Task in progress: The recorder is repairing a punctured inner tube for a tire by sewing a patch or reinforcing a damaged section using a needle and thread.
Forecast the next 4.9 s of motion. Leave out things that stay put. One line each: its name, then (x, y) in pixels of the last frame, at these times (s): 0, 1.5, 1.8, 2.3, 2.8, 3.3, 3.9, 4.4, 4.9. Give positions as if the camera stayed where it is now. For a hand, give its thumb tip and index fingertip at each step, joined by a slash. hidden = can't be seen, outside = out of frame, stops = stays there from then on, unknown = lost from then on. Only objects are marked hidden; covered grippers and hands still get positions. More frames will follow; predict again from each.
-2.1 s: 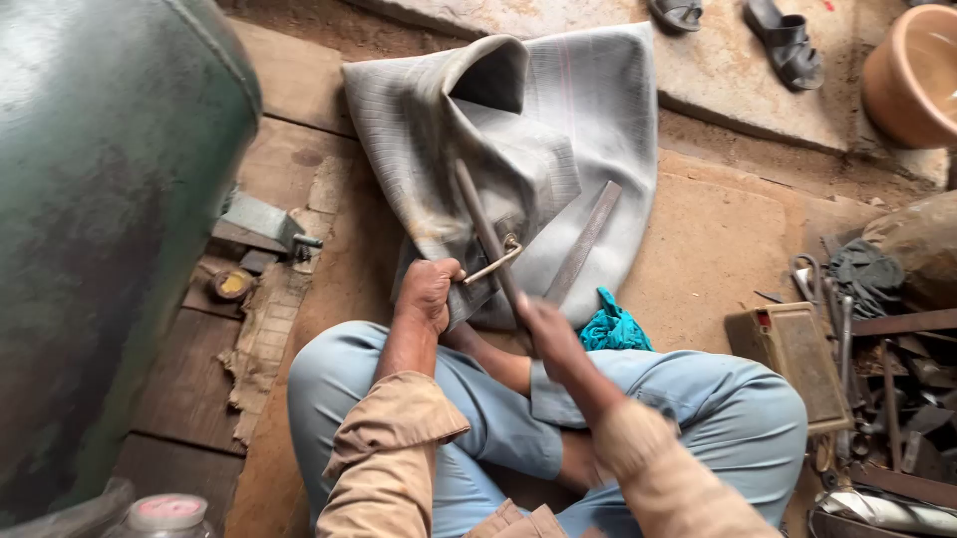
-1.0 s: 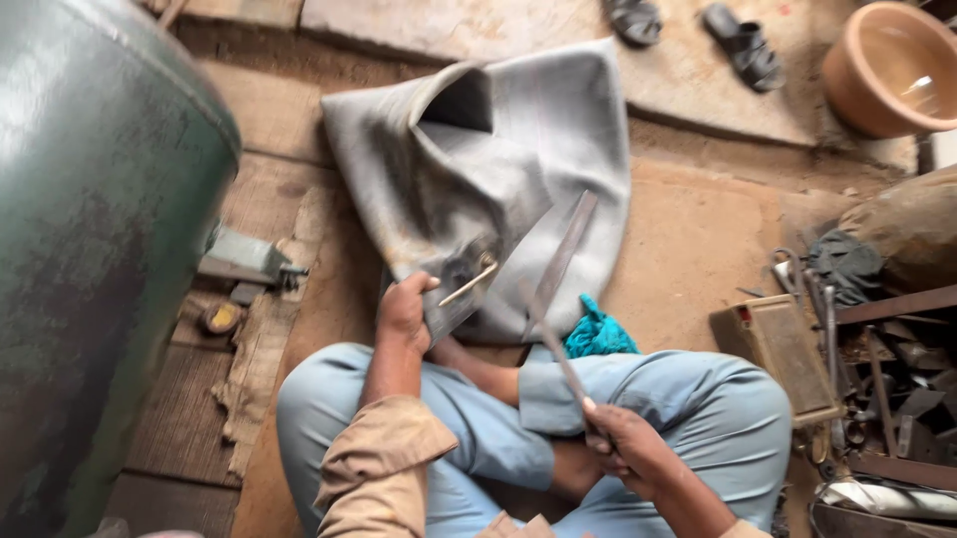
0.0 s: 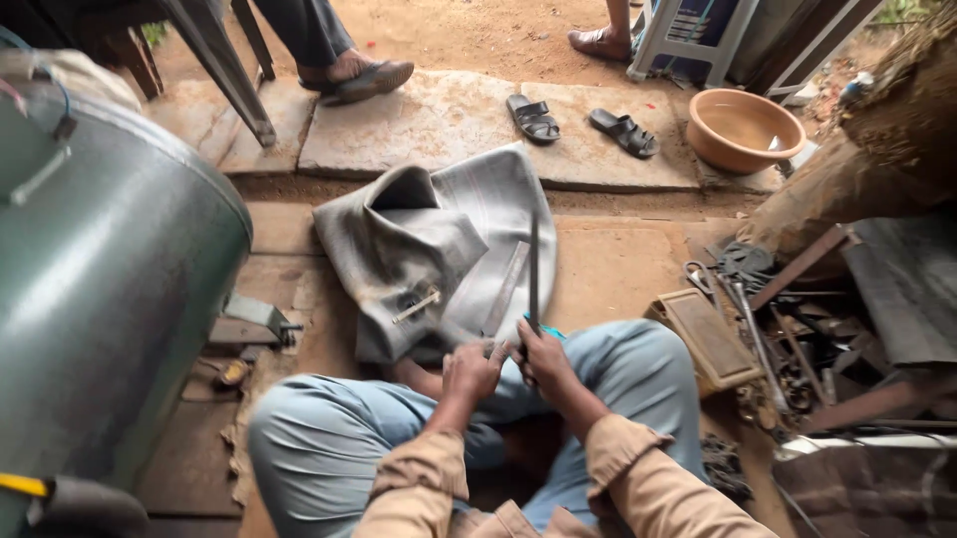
grey rubber inner tube: (441, 254) (433, 233) (435, 245) (439, 261) (426, 251) (423, 258) (429, 246) (421, 247) (414, 230)
long flat metal file: (534, 281) (530, 271) (515, 271) (535, 282) (524, 275) (503, 300) (523, 278) (586, 280) (558, 281)
tapered metal rasp: (505, 290) (505, 290) (505, 290) (505, 290) (505, 290) (505, 290) (510, 288) (587, 275) (567, 255)
left hand: (503, 336)/(487, 332) (377, 331)/(382, 339) (389, 322)/(362, 327) (372, 290)/(363, 303) (300, 268)/(307, 267) (330, 279)/(340, 281) (389, 312)/(378, 287) (377, 318)/(379, 302) (372, 311)/(379, 292)
right hand: (523, 322)/(522, 344) (538, 293)/(514, 313) (526, 300)/(501, 317) (532, 314)/(514, 330) (532, 308)/(516, 327) (478, 337)/(500, 357) (515, 328)/(519, 334) (578, 304)/(580, 309) (564, 296)/(563, 293)

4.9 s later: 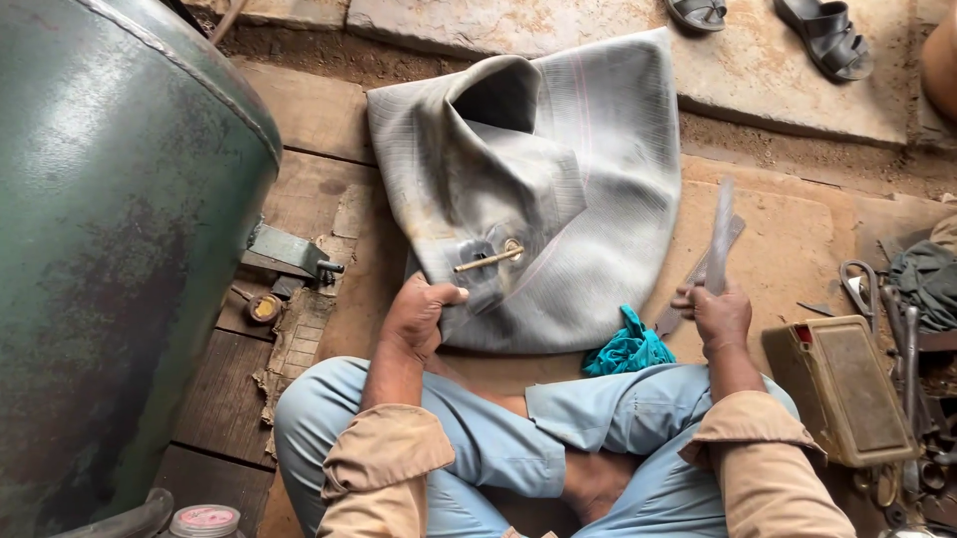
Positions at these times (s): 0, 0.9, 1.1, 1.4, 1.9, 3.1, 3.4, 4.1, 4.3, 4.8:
grey rubber inner tube: (531, 187) (503, 192) (509, 185) (516, 197) (526, 202) (517, 206) (513, 197) stops
tapered metal rasp: (719, 251) (476, 353) (504, 357) (590, 340) (611, 320) (558, 339) (561, 361) (489, 353) (437, 274) (456, 291)
left hand: (462, 293)/(473, 266) (455, 300)/(464, 273) (446, 303)/(457, 277) (482, 324)/(476, 300) (462, 313)/(470, 300) (459, 325)/(467, 315) (462, 329)/(465, 324) (468, 333)/(472, 319) (472, 332)/(472, 330) (474, 333)/(473, 334)
right hand: (691, 296)/(691, 289) (490, 364)/(492, 379) (544, 387)/(539, 401) (626, 396)/(607, 405) (618, 395)/(603, 389) (601, 395)/(587, 387) (619, 431)/(602, 414) (566, 429)/(558, 396) (509, 342)/(504, 316) (530, 359)/(526, 334)

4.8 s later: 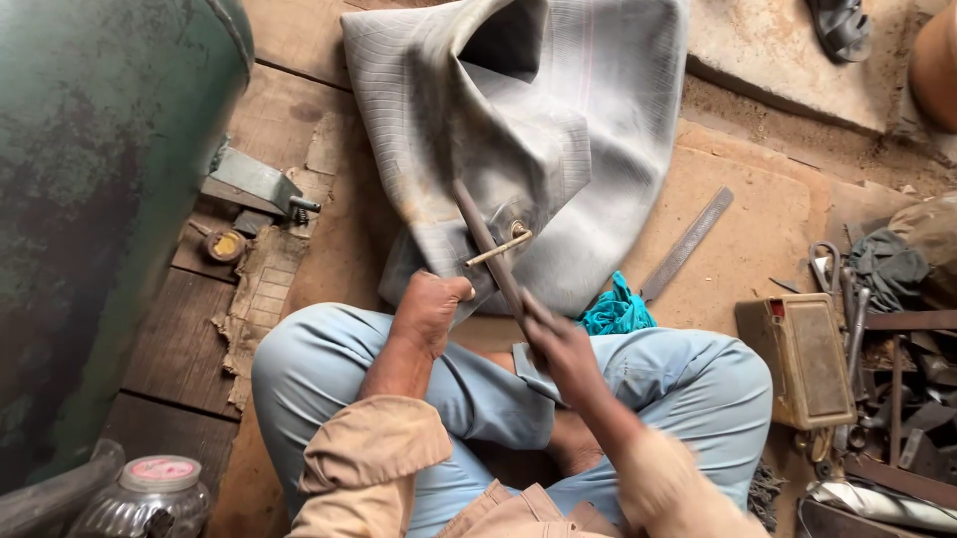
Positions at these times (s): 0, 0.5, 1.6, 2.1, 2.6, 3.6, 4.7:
tapered metal rasp: (490, 254) (508, 300) (508, 304) (521, 304) (524, 303) (482, 220) (480, 210)
right hand: (532, 324)/(524, 296) (542, 356)/(537, 326) (546, 371)/(540, 341) (556, 364)/(546, 335) (560, 365)/(551, 337) (518, 287)/(509, 266) (510, 280)/(501, 264)

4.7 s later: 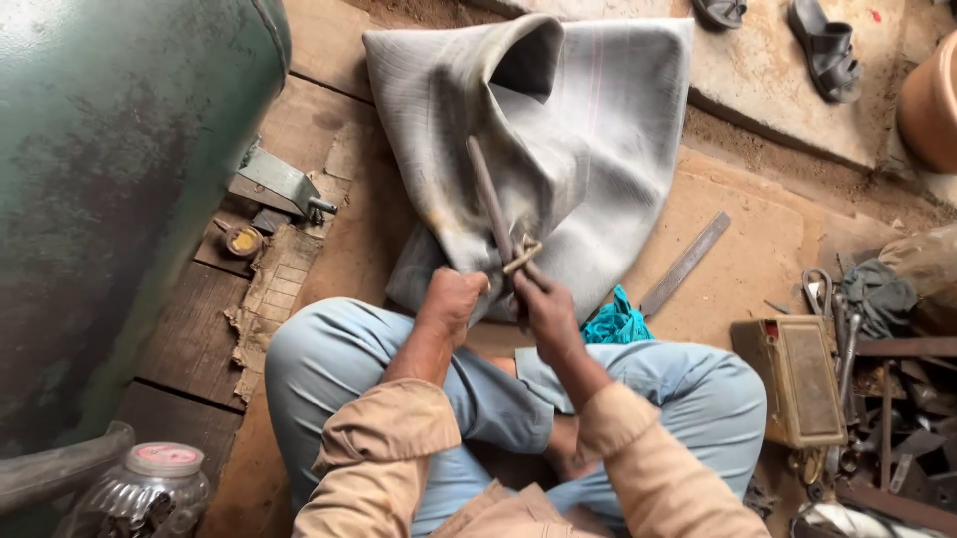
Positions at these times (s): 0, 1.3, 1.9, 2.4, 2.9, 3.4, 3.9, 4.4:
grey rubber inner tube: (526, 161) (538, 166) (545, 161) (529, 141) (526, 143) (528, 153) (525, 164) (521, 166)
tapered metal rasp: (492, 209) (522, 298) (655, 241) (624, 233) (587, 231) (571, 236) (556, 353) (518, 300)
left hand: (486, 281)/(485, 285) (473, 224)/(475, 227) (477, 231)/(485, 232) (468, 230)/(477, 232) stops
right hand: (518, 278)/(510, 262) (557, 352)/(551, 368) (613, 284)/(608, 289) (596, 273)/(593, 289) (588, 269)/(574, 286) (572, 290)/(564, 288) (586, 415)/(572, 415) (544, 357)/(533, 377)

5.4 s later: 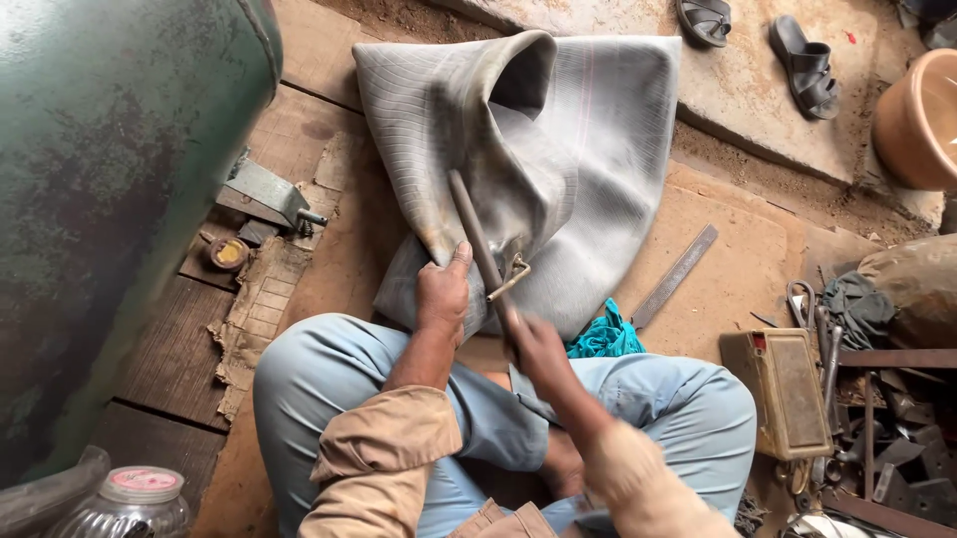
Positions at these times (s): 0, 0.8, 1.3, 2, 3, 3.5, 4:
grey rubber inner tube: (516, 176) (515, 176) (511, 176) (514, 180) (487, 191) (458, 184) (456, 159)
tapered metal rasp: (480, 247) (504, 268) (492, 230) (518, 297) (617, 283) (595, 267) (599, 276)
left hand: (465, 241)/(469, 256) (457, 242)/(464, 259) (455, 241)/(468, 253) (457, 243)/(470, 255) (456, 245)/(404, 237) (438, 197)/(394, 199) (440, 211)/(401, 201)
right hand: (510, 313)/(512, 341) (539, 333)/(541, 360) (520, 299)/(518, 326) (548, 356)/(538, 377) (605, 310)/(589, 326) (588, 305)/(584, 298) (796, 408)/(877, 408)

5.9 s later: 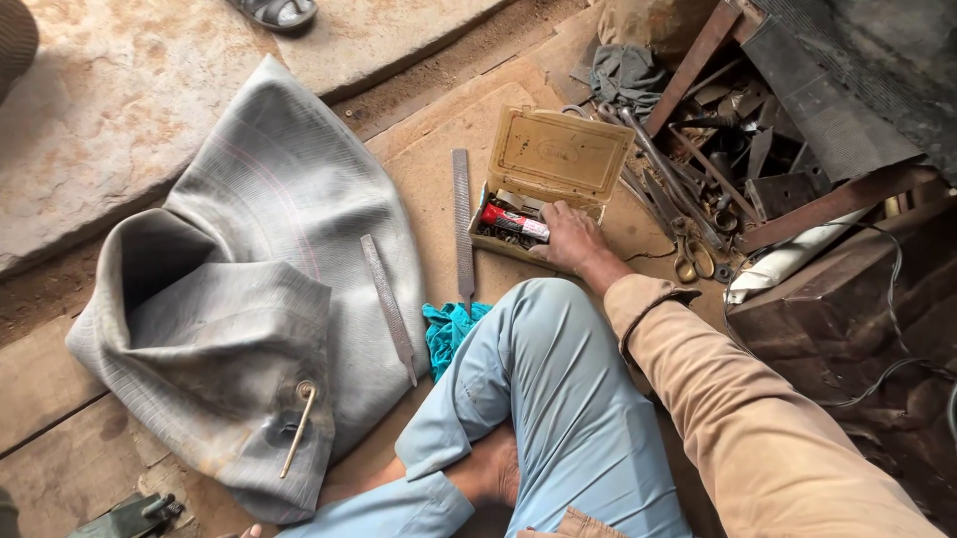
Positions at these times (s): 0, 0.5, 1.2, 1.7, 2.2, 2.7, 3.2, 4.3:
red and white glue tube: (514, 223) (526, 208) (536, 214) (537, 204) (517, 214) (547, 218) (510, 212) hidden
right hand: (533, 252)/(544, 216) (548, 225)/(558, 211) (579, 210)/(580, 201) (566, 209)/(565, 202) (528, 216)/(530, 205) (503, 245)/(498, 238) (524, 236)/(530, 229) (506, 231)/(509, 230)

